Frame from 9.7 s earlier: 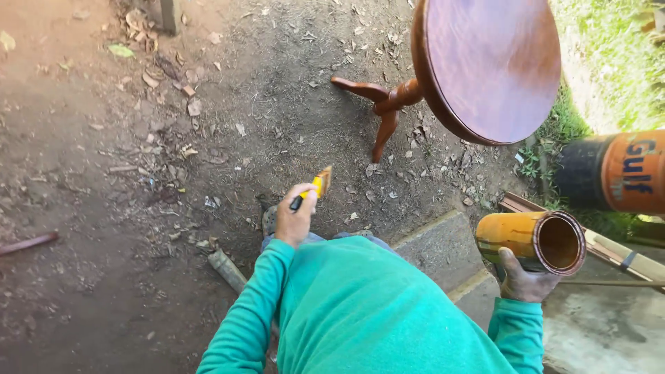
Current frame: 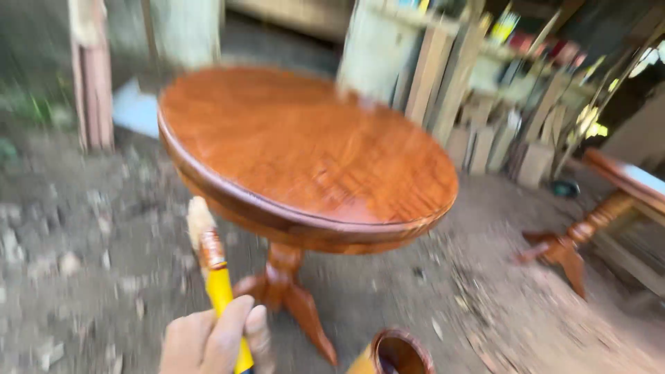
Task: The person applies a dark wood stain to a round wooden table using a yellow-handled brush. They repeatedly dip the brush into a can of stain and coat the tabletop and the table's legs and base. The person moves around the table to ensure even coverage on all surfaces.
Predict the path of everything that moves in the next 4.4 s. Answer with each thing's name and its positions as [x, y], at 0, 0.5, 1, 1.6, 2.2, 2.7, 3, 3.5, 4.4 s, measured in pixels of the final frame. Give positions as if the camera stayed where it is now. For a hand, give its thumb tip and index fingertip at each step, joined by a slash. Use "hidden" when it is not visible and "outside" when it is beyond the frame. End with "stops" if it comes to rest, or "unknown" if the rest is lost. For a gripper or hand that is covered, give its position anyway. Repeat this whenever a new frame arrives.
yellow-handled paintbrush: [219, 283] [325, 318] [304, 306] [432, 291] outside outside outside outside outside
left hand: [249, 308]/[253, 327] [337, 330]/[334, 325] [327, 305]/[333, 304] [432, 303]/[430, 299] outside outside outside outside outside

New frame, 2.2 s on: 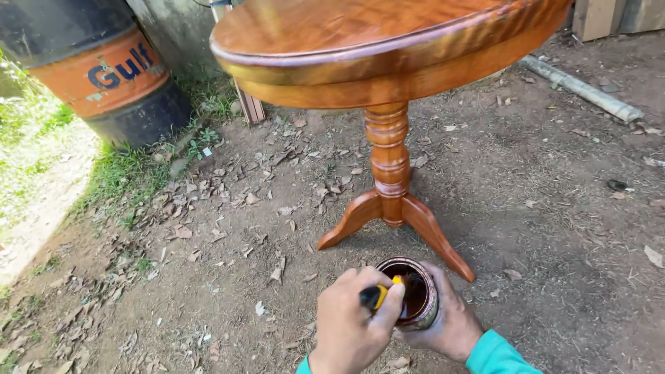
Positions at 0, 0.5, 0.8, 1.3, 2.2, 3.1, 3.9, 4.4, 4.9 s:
yellow-handled paintbrush: [391, 290] [344, 293] [337, 292] [323, 283] [324, 288] [321, 284] [247, 160] [175, 112] [297, 145]
open can of wood stain: [407, 295] [387, 297] [382, 297] [387, 295] [395, 289] [392, 284] [428, 285] [453, 289] [449, 289]
left hand: [396, 292]/[389, 292] [348, 284]/[346, 292] [333, 281]/[337, 289] [315, 275]/[317, 279] [313, 276]/[317, 283] [302, 273]/[306, 276] [250, 186]/[233, 164] [194, 125]/[180, 114] [310, 176]/[289, 157]
right hand: [403, 338]/[419, 264] [385, 342]/[399, 265] [384, 341]/[393, 264] [389, 340]/[396, 262] [389, 333]/[403, 261] [387, 328]/[408, 255] [417, 327]/[442, 265] [435, 328]/[476, 271] [435, 320]/[468, 270]

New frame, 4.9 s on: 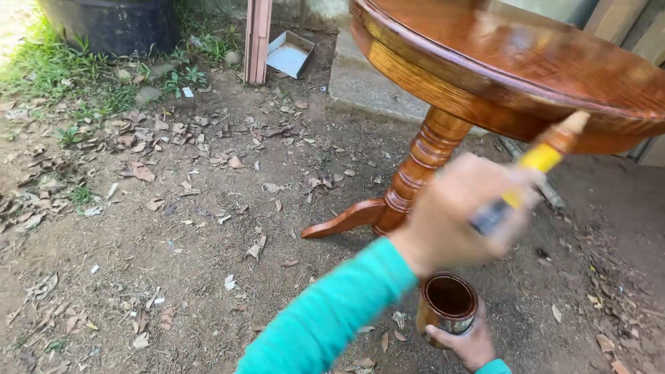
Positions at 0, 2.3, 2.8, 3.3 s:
yellow-handled paintbrush: [534, 166] [322, 32] [533, 188] [580, 169]
open can of wood stain: [447, 306] [454, 326] [441, 328] [483, 339]
left hand: [518, 194]/[529, 174] [322, 41]/[321, 26] [519, 212]/[524, 191] [596, 195]/[603, 179]
right hand: [431, 331]/[465, 294] [435, 353]/[471, 313] [424, 347]/[462, 307] outside/[505, 321]

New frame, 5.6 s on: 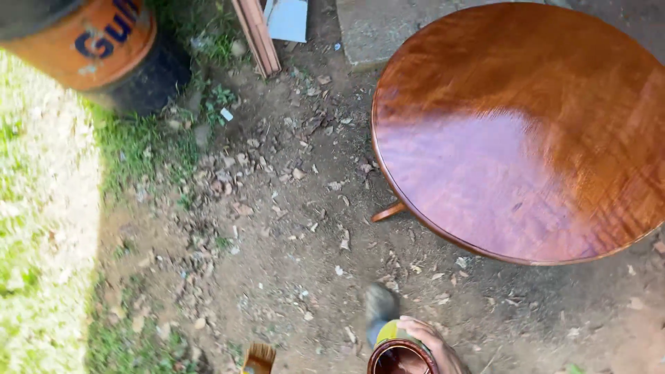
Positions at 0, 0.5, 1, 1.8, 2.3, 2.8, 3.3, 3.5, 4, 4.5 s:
yellow-handled paintbrush: hidden [263, 214] [291, 184] [351, 123] [350, 105] [372, 210] [341, 127] [367, 203] [346, 105] [356, 125]
open can of wood stain: [399, 355] [314, 236] [293, 175] [354, 212] [353, 211] [354, 218] [362, 209] [362, 215] [362, 206] [360, 209]
right hand: [403, 359]/[408, 327] [319, 248]/[319, 237] [289, 187]/[302, 177] [332, 205]/[372, 218] [330, 207]/[369, 218] [339, 208]/[376, 213] stops

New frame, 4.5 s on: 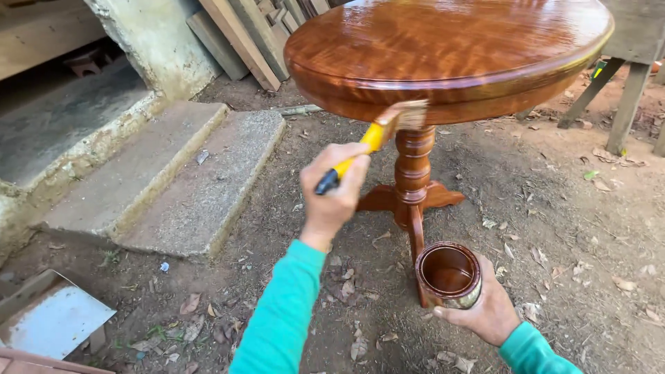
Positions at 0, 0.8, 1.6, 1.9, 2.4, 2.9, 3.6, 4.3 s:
yellow-handled paintbrush: [368, 142] [387, 152] [461, 144] [579, 125] [426, 155] [312, 230] outside [131, 80]
open can of wood stain: [448, 277] [436, 272] [445, 278] [428, 249] [454, 271] [420, 275] [297, 297] [211, 134]
left hand: [365, 157]/[367, 147] [393, 170]/[394, 161] [488, 160]/[484, 144] [597, 146]/[605, 126] [425, 165]/[429, 158] [304, 237]/[305, 230] outside [106, 75]/[115, 81]
right hand: [438, 314]/[461, 249] [425, 312]/[449, 248] [431, 309]/[451, 244] [441, 315]/[464, 253] [440, 307]/[469, 248] [414, 310]/[434, 251] [275, 359]/[311, 243] [183, 156]/[238, 113]

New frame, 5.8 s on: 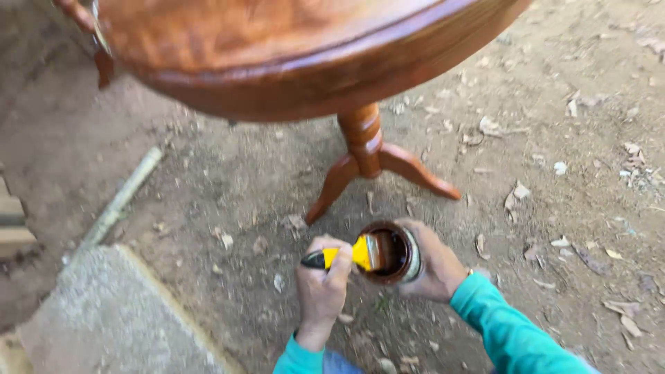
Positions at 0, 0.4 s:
left hand: [346, 254]/[348, 254] [335, 258]/[336, 261]

